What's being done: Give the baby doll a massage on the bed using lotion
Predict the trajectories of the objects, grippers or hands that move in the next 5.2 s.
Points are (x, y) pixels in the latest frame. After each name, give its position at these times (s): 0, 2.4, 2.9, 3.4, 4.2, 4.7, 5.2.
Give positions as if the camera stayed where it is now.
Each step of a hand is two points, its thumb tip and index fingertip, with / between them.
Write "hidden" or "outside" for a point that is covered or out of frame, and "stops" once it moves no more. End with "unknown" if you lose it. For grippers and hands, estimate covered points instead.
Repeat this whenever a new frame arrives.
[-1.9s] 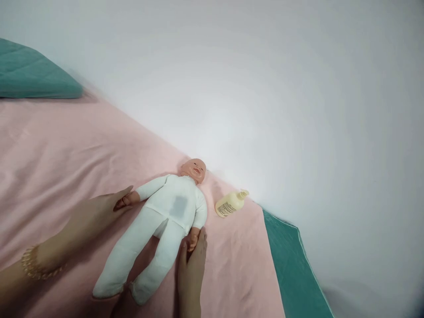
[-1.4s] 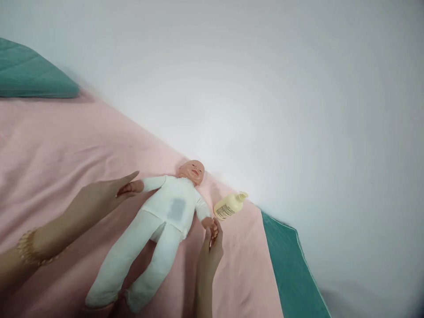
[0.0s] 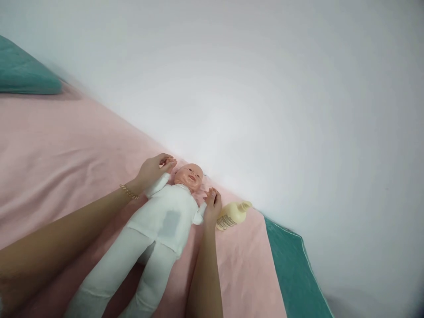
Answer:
left hand: (175, 163)/(173, 161) (172, 160)/(171, 161) (160, 172)/(159, 161) (109, 207)/(106, 214) (113, 166)/(115, 167) (109, 163)/(115, 163) (113, 172)/(116, 167)

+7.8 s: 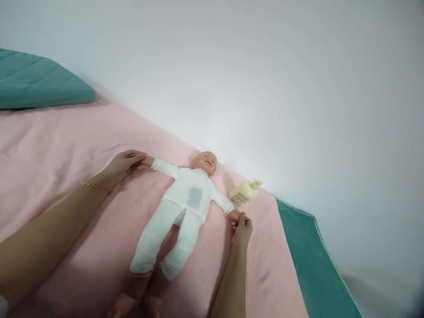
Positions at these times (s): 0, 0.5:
right hand: (196, 150)/(197, 154) (206, 162)/(207, 161)

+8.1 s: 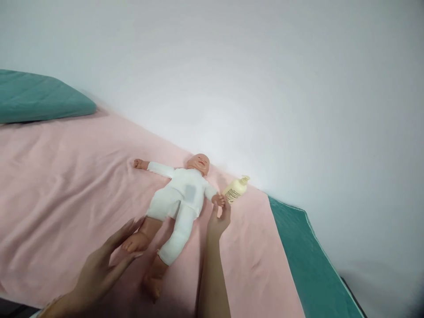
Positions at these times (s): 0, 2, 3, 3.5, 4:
right hand: (218, 202)/(224, 195) (212, 203)/(215, 194) (228, 202)/(233, 200) unknown

